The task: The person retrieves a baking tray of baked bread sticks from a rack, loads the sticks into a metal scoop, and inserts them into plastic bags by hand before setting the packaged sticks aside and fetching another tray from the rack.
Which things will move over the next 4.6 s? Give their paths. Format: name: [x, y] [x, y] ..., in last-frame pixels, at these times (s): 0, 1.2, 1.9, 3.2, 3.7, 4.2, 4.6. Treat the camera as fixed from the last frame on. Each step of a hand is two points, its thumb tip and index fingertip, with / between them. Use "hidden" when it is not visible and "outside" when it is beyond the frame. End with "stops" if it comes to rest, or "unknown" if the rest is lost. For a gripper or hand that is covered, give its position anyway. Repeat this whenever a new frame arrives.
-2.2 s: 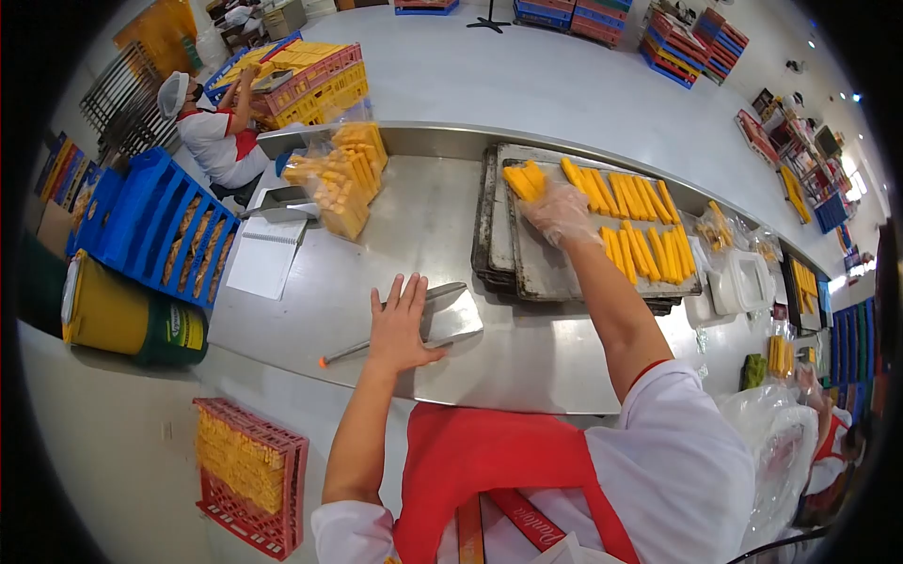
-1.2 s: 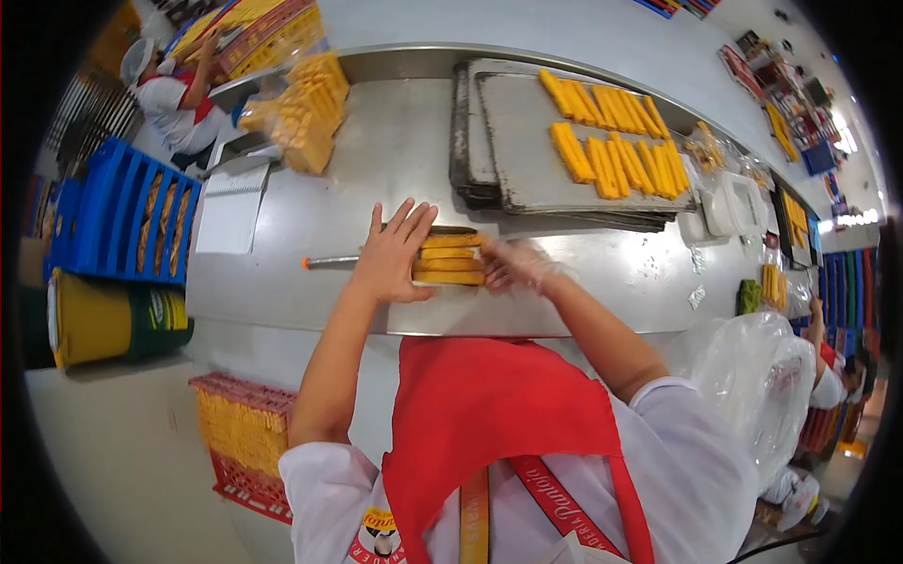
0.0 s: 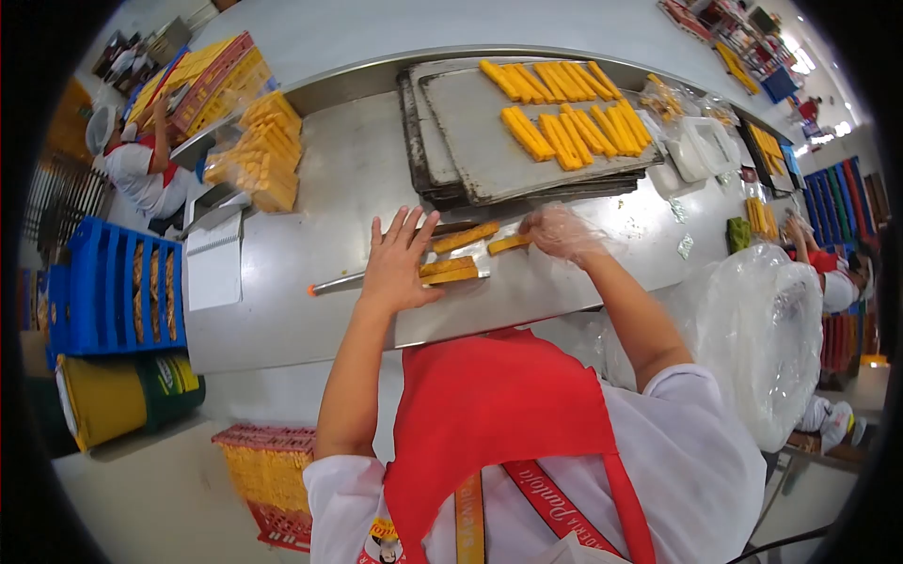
short bread stick piece: [511, 243] [758, 105] [661, 80] hidden hidden hidden hidden
clear bag of bread stick pieces: [662, 97] [662, 97] [662, 97] [649, 124] [650, 94] stops
left hand: [439, 289]/[436, 213] [469, 279]/[413, 216] [463, 278]/[413, 217] [459, 279]/[410, 220] [459, 281]/[410, 222] [454, 280]/[417, 218] [459, 276]/[422, 215]
right hand: [531, 231]/[523, 233] [765, 99]/[768, 106] [671, 79]/[669, 77] [664, 102]/[662, 100] [682, 67]/[681, 65] [658, 91]/[654, 94] [620, 152]/[628, 120]

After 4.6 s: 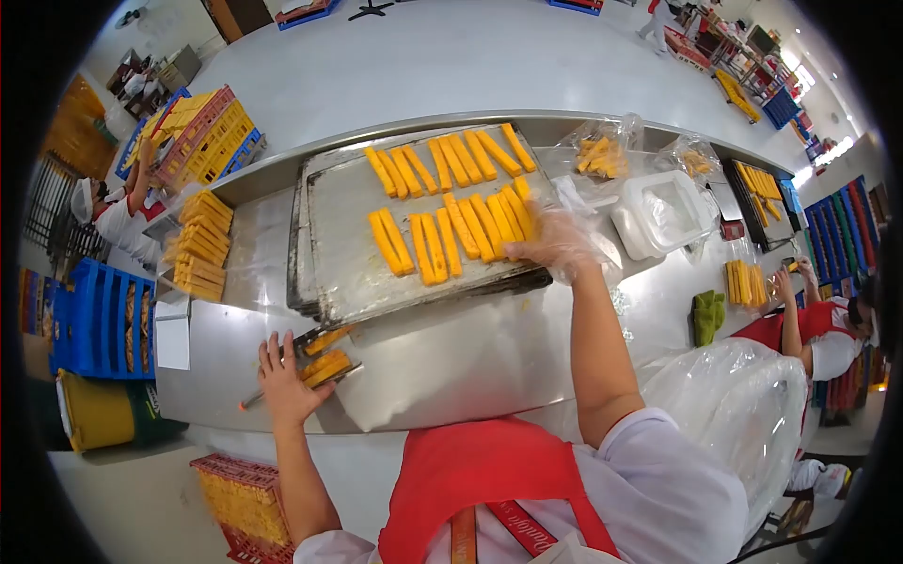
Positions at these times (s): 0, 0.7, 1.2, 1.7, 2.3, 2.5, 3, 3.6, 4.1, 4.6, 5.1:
metal scoop with orange-tipped handle: [322, 358] [316, 361] [321, 368] [331, 379] stops
bunch of yellow bread sticks: [519, 211] [529, 212] [543, 210] [372, 371] [358, 376] [366, 369] [361, 371] [365, 370] [352, 369] [343, 377] [349, 370]
left hand: [328, 386]/[287, 333] [326, 387]/[289, 335] [326, 392]/[294, 338] [331, 403]/[313, 346] [340, 404]/[327, 373] [341, 404]/[328, 376] [341, 405]/[329, 378] [342, 405]/[329, 378] [343, 397]/[316, 358] stops
right hand: [510, 249]/[535, 200] [519, 258]/[541, 216] [530, 245]/[556, 218] [389, 400]/[378, 355] [371, 389]/[362, 359] [387, 360]/[390, 346] [381, 368]/[390, 364] [399, 364]/[403, 353] [381, 384]/[386, 372] [363, 378]/[363, 364] [368, 351]/[379, 341]

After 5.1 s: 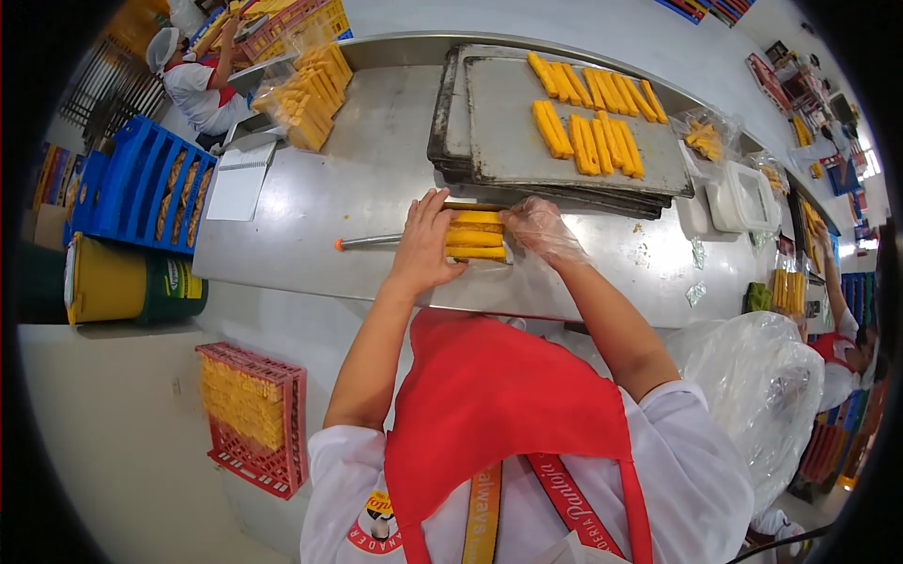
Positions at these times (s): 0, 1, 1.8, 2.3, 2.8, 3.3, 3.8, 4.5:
yellow bread stick: [557, 128] [554, 120] [527, 240] [539, 246] [534, 240] [501, 253] [486, 253] [488, 255]
left hand: [463, 262]/[456, 214] [461, 262]/[454, 232] [460, 265]/[455, 230] [458, 263]/[454, 233] [459, 263]/[455, 231] [459, 262]/[455, 228] [465, 263]/[456, 211] [487, 266]/[476, 202]
right hand: [506, 219]/[512, 216] [551, 147]/[557, 142] [552, 248]/[551, 237] [562, 245]/[559, 234] [557, 244]/[554, 230] [525, 258]/[521, 248] [516, 263]/[504, 251] [508, 242]/[508, 237]

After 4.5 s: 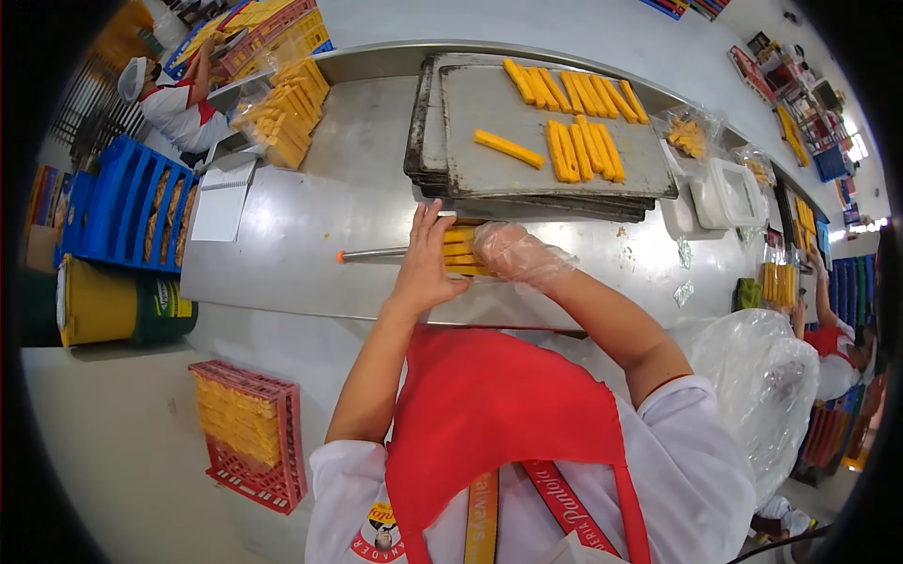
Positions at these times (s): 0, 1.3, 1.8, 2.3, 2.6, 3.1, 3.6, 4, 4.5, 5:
metal scoop with orange-tipped handle: [460, 250] [475, 257] stops
yellow bread stick: [508, 148] [508, 148] [530, 147] stops
right hand: [488, 254]/[488, 250] [448, 176]/[446, 163] [540, 178]/[547, 179] [583, 162]/[593, 167] [601, 160]/[601, 161] [554, 169]/[562, 177] [604, 167]/[627, 171] [624, 168]/[631, 155] [634, 161]/[631, 160] [607, 181]/[621, 167]

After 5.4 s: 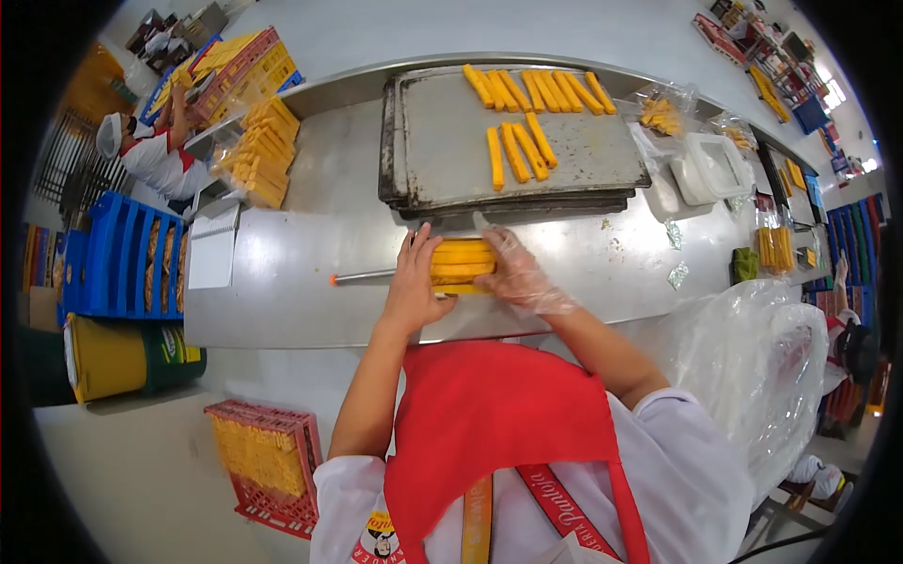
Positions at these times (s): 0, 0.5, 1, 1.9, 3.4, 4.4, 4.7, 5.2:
yellow bread stick: [542, 141] [542, 141] [554, 132] [465, 288] [472, 283] hidden hidden hidden
bunch of yellow bread sticks: [586, 93] [586, 93] [586, 93] [586, 93] [568, 86] [463, 270] [473, 269] [473, 269]
right hand: [477, 280]/[484, 230] [484, 187]/[509, 198] [559, 152]/[570, 156] [501, 289]/[501, 278] [569, 100]/[585, 84] [488, 295]/[465, 256] [560, 113]/[562, 116] [577, 104]/[580, 105]

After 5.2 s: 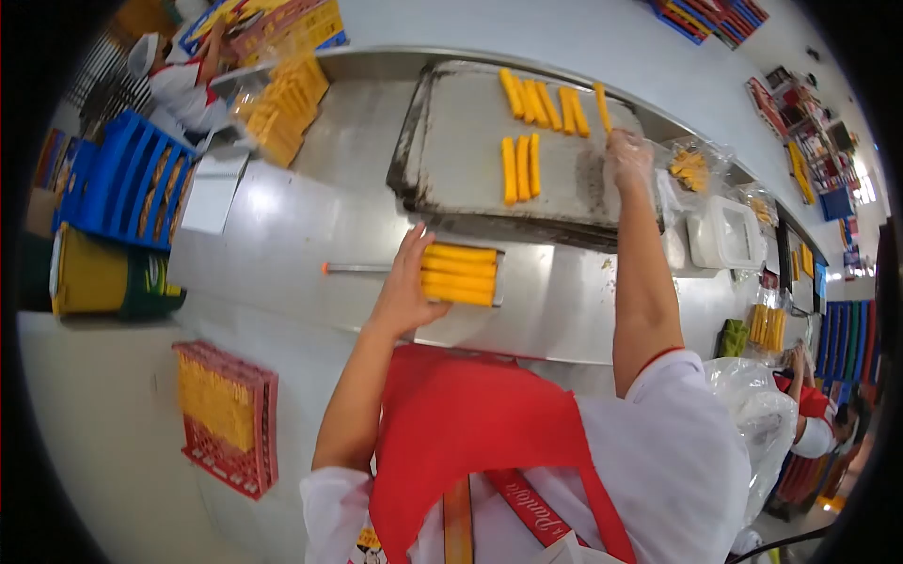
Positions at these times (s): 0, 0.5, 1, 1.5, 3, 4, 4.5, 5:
yellow bread stick: [602, 109] [490, 259] [469, 252] [469, 252] [469, 252] [469, 252] [469, 252] hidden
small green-and-white sachet: [666, 332] [666, 332] [666, 332] [652, 332] hidden [631, 514] [636, 532] hidden
empty clear plastic bag: hidden hidden hidden hidden hidden [688, 482] [662, 503] [566, 416]
left hand: [447, 303]/[432, 237] [451, 303]/[435, 233] [462, 303]/[446, 233] [460, 303]/[444, 235] [720, 490]/[722, 484] [704, 494]/[712, 488] [699, 474]/[722, 464] [550, 348]/[577, 311]
right hand: [612, 138]/[615, 139] [539, 273]/[532, 263] [633, 280]/[633, 276] [658, 312]/[665, 312] [589, 413]/[589, 402] [656, 510]/[656, 475] [663, 529]/[666, 502] [557, 459]/[560, 460]

